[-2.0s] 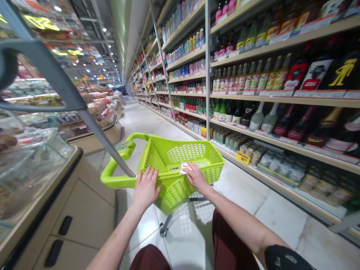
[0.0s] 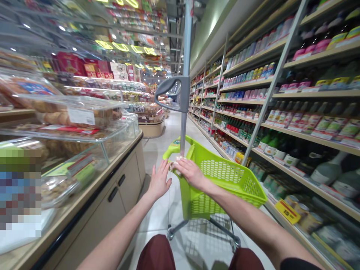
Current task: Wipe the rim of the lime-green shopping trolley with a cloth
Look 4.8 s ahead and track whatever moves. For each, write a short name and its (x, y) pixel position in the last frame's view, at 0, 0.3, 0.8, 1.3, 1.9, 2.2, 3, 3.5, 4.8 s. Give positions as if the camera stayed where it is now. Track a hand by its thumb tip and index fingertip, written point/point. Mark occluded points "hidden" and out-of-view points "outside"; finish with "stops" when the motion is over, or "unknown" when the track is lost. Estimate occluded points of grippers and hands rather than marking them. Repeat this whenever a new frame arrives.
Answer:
lime-green shopping trolley: (209, 184) (209, 181) (209, 181) (205, 179) (202, 178) (207, 180) (212, 185) (214, 183) (209, 178)
small white cloth: (175, 164) (179, 183) (180, 174) (180, 177) (178, 184) (186, 196) (193, 187) (204, 186) (232, 202)
left hand: (168, 179)/(171, 164) (169, 190)/(169, 174) (171, 195)/(170, 180) (179, 181)/(179, 172) (177, 178)/(180, 174) (178, 179)/(181, 175) (183, 185)/(183, 178) (188, 195)/(185, 185) (207, 216)/(204, 204)
right hand: (180, 172)/(174, 166) (181, 194)/(176, 190) (182, 186)/(176, 180) (188, 189)/(177, 186) (188, 193)/(179, 189) (192, 201)/(183, 199) (196, 196)/(192, 190) (208, 196)/(203, 190) (234, 211)/(230, 200)

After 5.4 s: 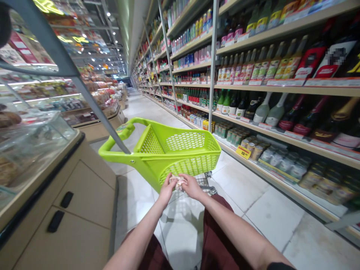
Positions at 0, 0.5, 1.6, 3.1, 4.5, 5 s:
small white cloth: (179, 182) (174, 186) (169, 172) (180, 182) (201, 163) (178, 159)
left hand: (175, 180)/(173, 175) (175, 187)/(176, 186) (167, 191)/(166, 185) (183, 186)/(186, 187) (177, 183)/(176, 170) (153, 167)/(153, 155)
right hand: (185, 183)/(179, 176) (180, 190)/(177, 182) (172, 174)/(166, 171) (187, 189)/(180, 176) (206, 165)/(202, 159) (183, 160)/(178, 154)

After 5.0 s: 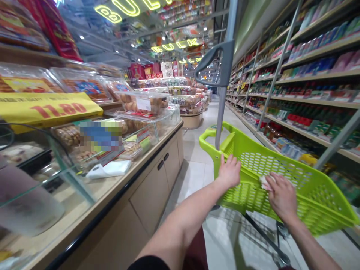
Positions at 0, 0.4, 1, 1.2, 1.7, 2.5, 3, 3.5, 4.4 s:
lime-green shopping trolley: (262, 180) (264, 189) (260, 203) (260, 204) (251, 208) (256, 204) (258, 202) (248, 189) (229, 188)
small white cloth: (265, 182) (299, 198) (239, 176) (219, 170) (223, 108) (212, 163) (229, 181) (228, 176) (236, 182)
left hand: (237, 173)/(240, 162) (240, 189)/(244, 173) (210, 169)/(213, 161) (211, 170)/(213, 165) (212, 172)/(211, 163) (204, 167)/(204, 160) (213, 172)/(210, 166) (220, 181)/(223, 159) (227, 183)/(222, 159)
right hand: (273, 188)/(267, 178) (295, 203)/(287, 190) (243, 177)/(234, 169) (225, 174)/(218, 165) (223, 123)/(218, 110) (213, 171)/(205, 164) (235, 188)/(227, 178) (229, 186)/(220, 175) (244, 187)/(235, 175)

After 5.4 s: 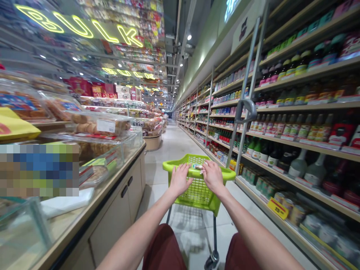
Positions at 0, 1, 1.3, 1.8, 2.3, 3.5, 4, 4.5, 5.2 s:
small white cloth: (202, 168) (200, 166) (199, 165) (202, 164) (207, 166) (207, 170) (218, 170) (202, 168) (203, 168)
left hand: (191, 178)/(190, 166) (203, 167)/(201, 162) (197, 169)/(196, 164) (202, 168)/(201, 161) (206, 170)/(207, 162) (209, 176)/(208, 167) (216, 176)/(219, 166) (199, 173)/(203, 164) (197, 175)/(204, 165)
right hand: (204, 171)/(200, 167) (200, 170)/(204, 154) (211, 171)/(212, 159) (212, 176)/(212, 162) (214, 177)/(214, 163) (217, 182)/(215, 167) (222, 179)/(224, 163) (220, 180)/(219, 165) (215, 180)/(212, 165)

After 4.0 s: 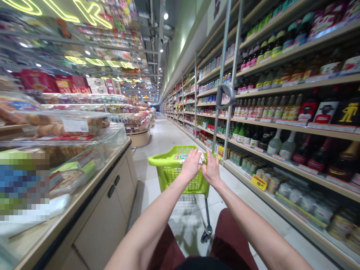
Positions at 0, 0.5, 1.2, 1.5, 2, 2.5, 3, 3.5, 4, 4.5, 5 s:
small white cloth: (201, 157) (185, 157) (187, 157) (165, 155) (188, 158) (190, 154) (198, 154) (201, 153) (203, 154) (218, 154) (212, 158)
left hand: (200, 163)/(201, 154) (183, 162)/(186, 154) (181, 165)/(187, 154) (165, 161)/(167, 153) (187, 163)/(187, 147) (175, 164)/(171, 159) (186, 165)/(179, 163) (187, 169)/(183, 163) (192, 171)/(188, 162) (204, 172)/(197, 161) (200, 177)/(196, 164)
right hand: (205, 165)/(205, 150) (203, 166)/(202, 152) (198, 167)/(195, 153) (197, 169)/(193, 156) (188, 164)/(186, 151) (190, 161)/(189, 160) (201, 162)/(195, 156) (203, 160)/(199, 156) (207, 160)/(202, 156) (220, 161)/(215, 157) (212, 164)/(208, 162)

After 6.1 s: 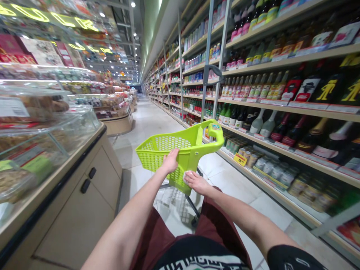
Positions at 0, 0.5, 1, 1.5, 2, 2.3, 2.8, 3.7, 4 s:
small white cloth: (187, 177) (188, 168) (190, 164) (211, 141) (190, 148) (196, 147) (183, 154) (165, 155) (155, 156)
left hand: (174, 163)/(179, 150) (173, 163)/(177, 151) (171, 165)/(175, 152) (170, 166)/(173, 154) (170, 166)/(175, 155) (172, 166)/(176, 155) (184, 155)/(184, 149) (162, 158)/(164, 153) (154, 158)/(156, 154)
right hand: (189, 186)/(187, 184) (191, 176)/(187, 174) (194, 174)/(190, 172) (213, 149)/(209, 148) (194, 153)/(191, 151) (197, 150)/(195, 149) (186, 158)/(181, 150) (192, 159)/(187, 154) (192, 160)/(187, 155)

